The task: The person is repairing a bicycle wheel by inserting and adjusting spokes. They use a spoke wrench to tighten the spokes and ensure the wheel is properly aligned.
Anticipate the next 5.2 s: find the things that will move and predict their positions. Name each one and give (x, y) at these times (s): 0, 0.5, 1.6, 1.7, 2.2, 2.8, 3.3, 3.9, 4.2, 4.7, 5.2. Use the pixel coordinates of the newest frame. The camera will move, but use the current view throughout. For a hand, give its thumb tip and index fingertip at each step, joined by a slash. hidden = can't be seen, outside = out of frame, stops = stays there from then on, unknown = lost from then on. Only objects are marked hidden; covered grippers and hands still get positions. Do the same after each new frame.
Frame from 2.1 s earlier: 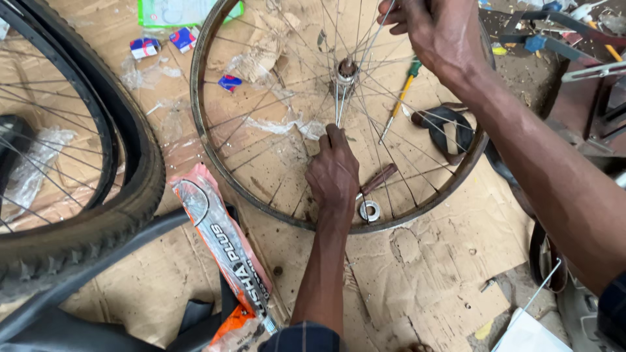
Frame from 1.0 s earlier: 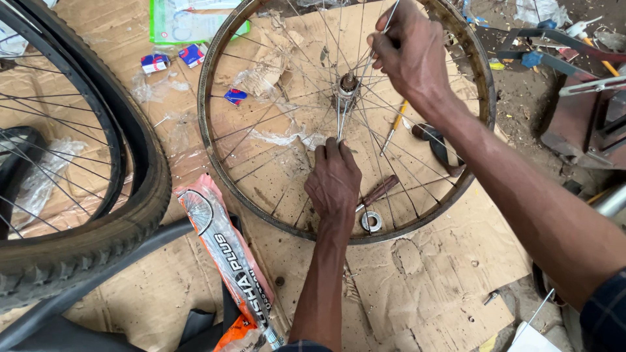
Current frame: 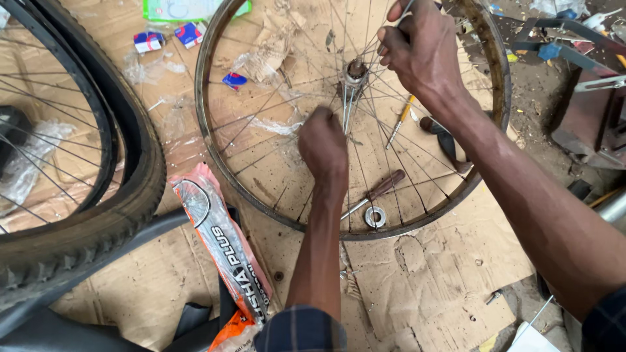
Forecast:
rusty bicycle wheel without tire: (353, 86) (355, 86) (352, 86) (350, 84) (350, 83) (349, 84) outside outside outside outside (386, 88)
silver wire spoke: (383, 39) (378, 56) (377, 58) (377, 56) (385, 48) hidden hidden outside (480, 100) (439, 167) (360, 171)
left hand: (335, 115)/(334, 113) (338, 115)/(332, 116) (327, 128)/(337, 103) (328, 127)/(337, 104) (330, 126)/(334, 104) (329, 113)/(326, 109) (371, 59)/(362, 36) (420, 48)/(412, 21) (423, 54)/(415, 13) (416, 67)/(413, 21) (357, 101)/(347, 94)
right hand: (390, 26)/(398, 15) (391, 28)/(401, 19) (392, 27)/(388, 30) (390, 27)/(389, 30) (371, 60)/(377, 61) outside/(394, 10) outside (528, 72)/(538, 53) (482, 87)/(503, 79) (430, 117)/(429, 103) (370, 100)/(366, 102)

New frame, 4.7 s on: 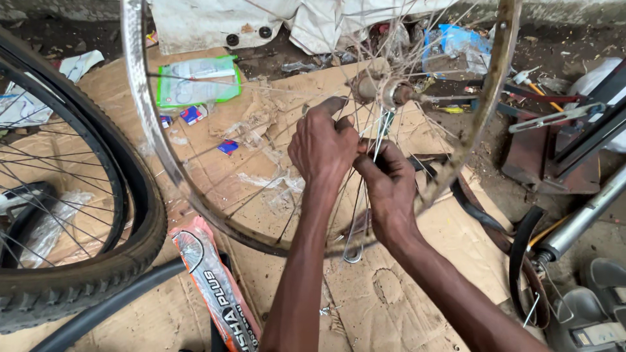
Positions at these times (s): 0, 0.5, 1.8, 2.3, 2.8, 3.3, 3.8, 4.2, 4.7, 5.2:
rusty bicycle wheel without tire: (347, 83) (335, 142) (336, 143) (341, 149) (334, 146) stops
orange plastic spoke packet: (217, 290) (217, 290) (218, 300) (228, 293) (270, 205) (270, 201) (250, 213) (248, 218) (247, 221) (240, 252)
silver wire spoke: (360, 186) (321, 201) (323, 202) (320, 206) (313, 187) stops
silver wire spoke: hidden hidden hidden hidden hidden hidden hidden (304, 251) (349, 262) (476, 188)
silver wire spoke: hidden hidden hidden hidden hidden hidden hidden (307, 250) (352, 262) (476, 188)
left hand: (346, 127)/(340, 100) (322, 154)/(315, 150) (216, 245)/(188, 250) (212, 246)/(178, 240) (210, 150)/(225, 152) (206, 167)/(213, 163) (206, 174)/(215, 174) (201, 189)/(200, 186) (203, 200)/(202, 196) (221, 207)/(193, 206)
right hand: (358, 157)/(359, 149) (328, 152)/(327, 154) (331, 174)/(333, 176) (328, 200)/(333, 194) (342, 191)/(335, 196) (351, 227)/(344, 214) (290, 235)/(286, 230) (345, 263)/(343, 256) (322, 262)/(306, 252) (478, 165)/(468, 168)

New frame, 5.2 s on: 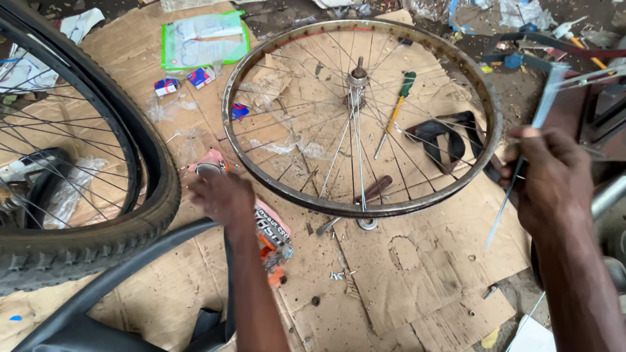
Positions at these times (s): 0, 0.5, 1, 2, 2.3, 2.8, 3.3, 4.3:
rusty bicycle wheel without tire: (360, 103) (366, 96) (368, 102) (370, 102) (365, 103) (350, 99) stops
orange plastic spoke packet: (256, 220) (249, 204) stops
silver wire spoke: (523, 156) (577, 98) (495, 207) (505, 189) (509, 183) (375, 42) (358, 49) (366, 70)
silver wire spoke: (523, 156) (577, 96) (488, 210) (459, 259) (451, 273) stops
left hand: (236, 175)/(208, 173) (370, 123)/(351, 111) (361, 105)/(352, 114) (348, 107)/(344, 128) (351, 113)/(346, 127) (345, 107)/(339, 122) (345, 108)/(339, 122) (343, 130)/(335, 112)
right hand: (529, 128)/(516, 132) (547, 108)/(540, 108) (500, 143)/(490, 152) (526, 224)/(516, 225) (520, 177)/(503, 182) (396, 3)/(378, 9) (357, 20)/(359, 29) (375, 41)/(376, 42)

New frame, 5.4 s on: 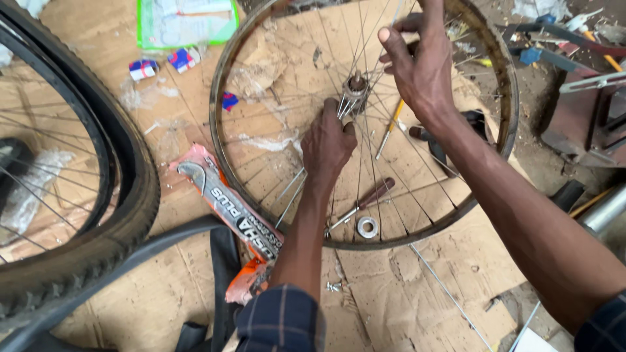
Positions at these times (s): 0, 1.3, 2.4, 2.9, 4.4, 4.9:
rusty bicycle wheel without tire: (361, 103) (429, 9) (388, 73) (375, 123) (374, 121) (373, 119)
silver wire spoke: (383, 54) (540, 9) (369, 163) (338, 186) (282, 140) (281, 126)
left hand: (350, 126)/(335, 108) (395, 30)/(390, 43) (369, 71)/(368, 79) (378, 147)/(346, 97) (335, 129)/(331, 118) (351, 139)/(333, 112)
right hand: (382, 40)/(399, 14) (460, 41)/(470, 17) (396, 112)/(393, 104) (374, 159)/(367, 131) (388, 180)/(378, 167) (399, 200)/(396, 178)

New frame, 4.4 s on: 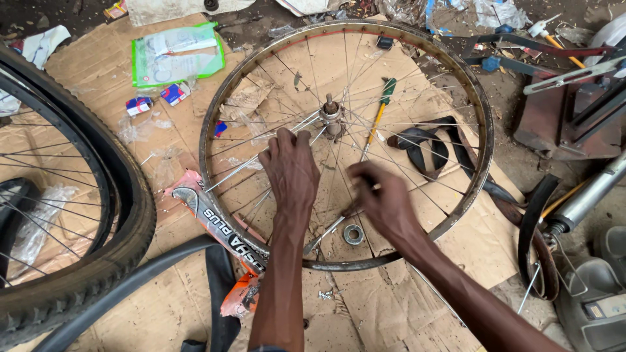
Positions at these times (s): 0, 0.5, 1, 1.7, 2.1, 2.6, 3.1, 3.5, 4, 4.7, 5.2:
silver wire spoke: (262, 156) (261, 146) (259, 116) stops
left hand: (309, 145)/(305, 136) (326, 153)/(308, 131) (329, 148)/(306, 108) (319, 152)/(309, 109) (318, 147)/(309, 111) (317, 152)/(310, 108) (317, 150)/(309, 105) (314, 145)/(307, 104) (314, 148)/(306, 103) (316, 141)/(307, 103) (326, 139)/(304, 103)
right hand: (359, 185)/(351, 174) (372, 202)/(368, 183) (490, 158)/(495, 155) (420, 104)/(425, 108) (378, 193)/(391, 188) (436, 229)/(440, 229) (412, 255)/(419, 252) (418, 248)/(420, 247) (598, 275)/(593, 275) (507, 252)/(505, 248) (489, 47)/(487, 64)

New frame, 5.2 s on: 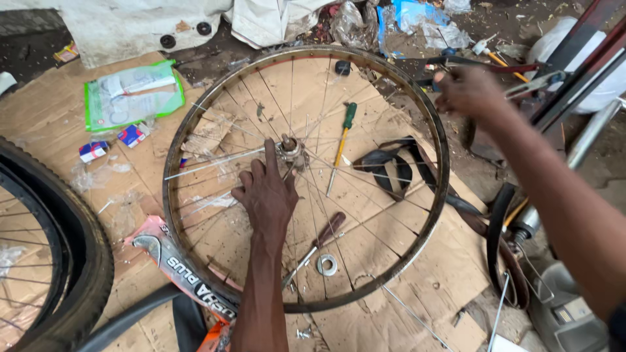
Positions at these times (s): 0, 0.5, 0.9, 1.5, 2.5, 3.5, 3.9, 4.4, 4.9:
silver wire spoke: (416, 317) (416, 317) (416, 317) (416, 317) (507, 306) (460, 152) (322, 104) (276, 90) (273, 98)
silver wire spoke: (499, 313) (499, 313) (499, 313) (499, 313) (505, 309) (479, 136) (332, 96) (280, 87) (277, 89)
left hand: (294, 177)/(267, 143) (281, 170)/(268, 137) (277, 171)/(268, 139) (285, 172)/(267, 145) (288, 177)/(277, 149) (278, 177)/(283, 148) (287, 182)/(273, 142) (281, 189)/(269, 146) (283, 185)/(268, 146)
right hand: (436, 81)/(437, 95) (457, 107)/(461, 110) (501, 158)/(492, 158) (445, 226)/(444, 219) (493, 313)/(517, 300) (453, 167)/(458, 158) (335, 93)/(348, 82) (292, 92)/(301, 77) (289, 92)/(302, 81)

